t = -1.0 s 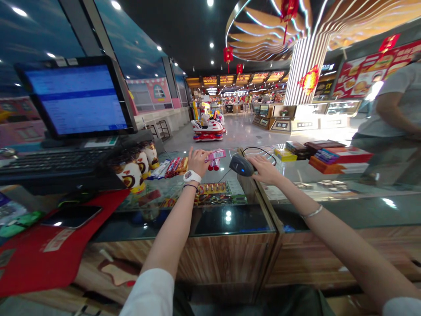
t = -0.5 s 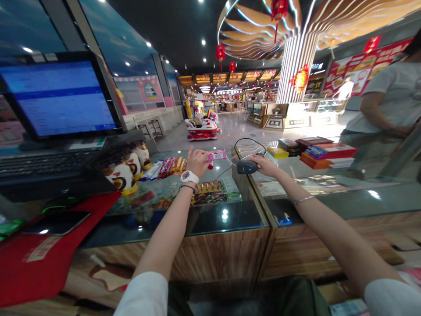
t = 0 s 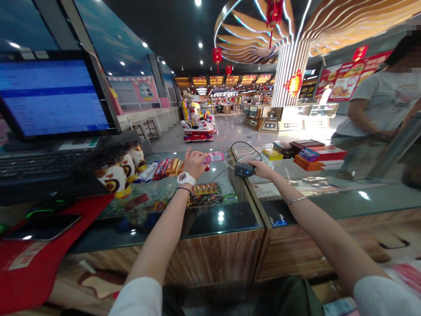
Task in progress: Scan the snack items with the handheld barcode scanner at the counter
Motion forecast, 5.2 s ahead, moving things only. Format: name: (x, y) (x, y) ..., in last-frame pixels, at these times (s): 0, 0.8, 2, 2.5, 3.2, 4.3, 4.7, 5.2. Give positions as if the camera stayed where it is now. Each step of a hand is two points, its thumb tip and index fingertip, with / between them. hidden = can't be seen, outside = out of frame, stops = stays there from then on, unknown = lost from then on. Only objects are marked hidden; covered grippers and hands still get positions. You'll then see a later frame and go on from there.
pink snack box: (213, 157) (210, 176) (142, 201) (145, 199) (141, 186) stops
left hand: (207, 162)/(209, 155) (202, 179)/(206, 173) (127, 213)/(142, 195) (128, 211)/(136, 203) (139, 211)/(143, 196) (164, 197)/(163, 182) (213, 188)/(215, 175) (263, 179)/(266, 166)
right hand: (253, 172)/(243, 167) (219, 182)/(211, 172) (144, 209)/(144, 198) (153, 202)/(150, 197) (148, 213)/(143, 196) (173, 196)/(167, 177) (226, 185)/(222, 166) (269, 174)/(268, 159)

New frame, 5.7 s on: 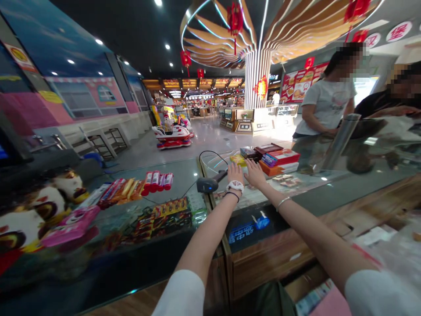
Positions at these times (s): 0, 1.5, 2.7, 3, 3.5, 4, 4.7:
yellow snack box: (239, 160) (249, 193) (221, 175) (194, 173) (177, 175) (183, 178) (185, 180)
left hand: (241, 174)/(239, 166) (245, 209)/(249, 198) (224, 190)/(220, 172) (198, 186)/(191, 170) (184, 188)/(174, 173) (190, 194)/(179, 172) (176, 187)/(179, 178)
right hand: (246, 173)/(246, 161) (259, 206)/(249, 197) (230, 184)/(225, 172) (204, 181)/(197, 169) (193, 186)/(182, 177) (194, 184)/(184, 180) (195, 184)/(186, 172)

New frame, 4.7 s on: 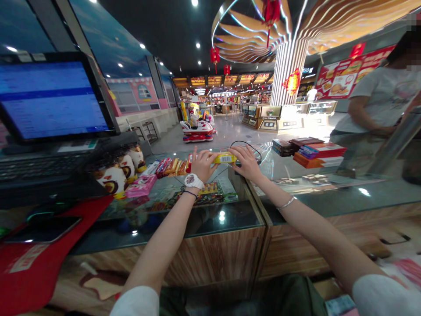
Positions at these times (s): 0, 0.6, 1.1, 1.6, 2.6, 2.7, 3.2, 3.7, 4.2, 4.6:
black handheld barcode scanner: (244, 168) (244, 168) (244, 168) (243, 163) (239, 152) (235, 156) (231, 160) (232, 160) (235, 164) (242, 169)
yellow snack box: (225, 158) (223, 160) (219, 159) (219, 161) (214, 157) (211, 156) (207, 157) (207, 156) (211, 157) (214, 158)
left hand: (217, 163)/(220, 156) (219, 165)/(222, 158) (214, 165)/(216, 157) (214, 165)/(216, 158) (209, 163)/(211, 156) (208, 162)/(209, 155) (202, 162)/(205, 156) (203, 161)/(205, 156) (205, 163)/(208, 156) (208, 163)/(211, 157)
right hand: (233, 162)/(226, 151) (231, 163)/(225, 156) (255, 162)/(241, 151) unknown

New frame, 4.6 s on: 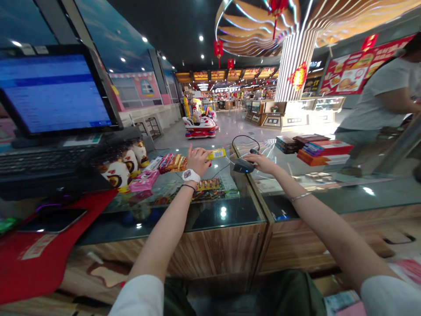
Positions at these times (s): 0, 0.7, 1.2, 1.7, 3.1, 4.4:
yellow snack box: (216, 154) (218, 156) (214, 165) (185, 173) (142, 184) (142, 173)
left hand: (210, 159)/(213, 153) (211, 160)/(214, 153) (204, 169)/(208, 161) (173, 182)/(176, 169) (131, 200)/(132, 190) (150, 203)/(143, 191)
right hand: (254, 166)/(241, 161) (254, 168)/(241, 162) (225, 170)/(218, 157) (194, 180)/(187, 172) (146, 195)/(144, 186) (154, 204)/(149, 189)

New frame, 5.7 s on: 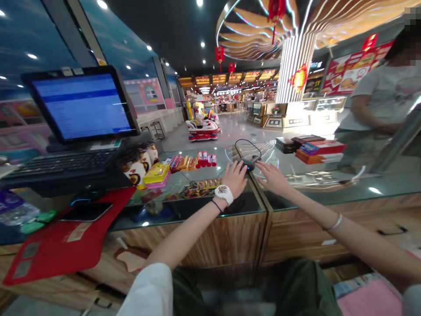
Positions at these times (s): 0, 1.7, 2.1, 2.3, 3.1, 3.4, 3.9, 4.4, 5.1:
red and white snack box: (325, 147) (309, 144) (287, 146) (287, 145) (294, 144) (294, 145) (294, 145) (293, 143) (242, 152)
stack of orange and red snack boxes: (320, 157) (305, 156) (283, 158) (283, 158) (289, 156) stops
small purple-blue snack pack: (307, 148) (292, 146) (271, 148) (269, 148) (267, 153) stops
right hand: (258, 177)/(253, 164) (325, 161)/(323, 149) (301, 166)/(299, 150) (298, 164)/(298, 149) unknown

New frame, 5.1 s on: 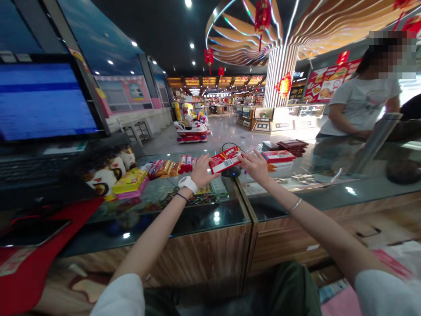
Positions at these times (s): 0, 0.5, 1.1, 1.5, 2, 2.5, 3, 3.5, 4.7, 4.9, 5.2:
black handheld barcode scanner: (231, 172) (231, 172) (231, 172) (231, 172) (231, 169) (231, 150) (220, 164) (220, 165) (230, 172) stops
red and white snack box: (226, 160) (210, 162) (218, 159) (208, 157) (207, 159) (205, 157) (198, 156) (198, 156) (207, 157) (208, 159) (211, 162)
left hand: (218, 174)/(214, 164) (202, 174)/(204, 166) (207, 169)/(211, 162) (200, 169)/(202, 162) (200, 170)/(201, 163) (198, 169)/(199, 162) (193, 168)/(194, 161) (193, 168)/(194, 160) (199, 169)/(201, 161) (201, 170)/(202, 162) (204, 174)/(205, 165)
right hand: (238, 163)/(236, 159) (221, 168)/(214, 154) (225, 166)/(220, 154) (246, 168)/(232, 160) (241, 172)/(231, 167) (230, 161)/(229, 152) (223, 173)/(223, 167) (224, 173)/(224, 167) (239, 172)/(229, 169) (240, 168)/(229, 160) (227, 170)/(221, 153)

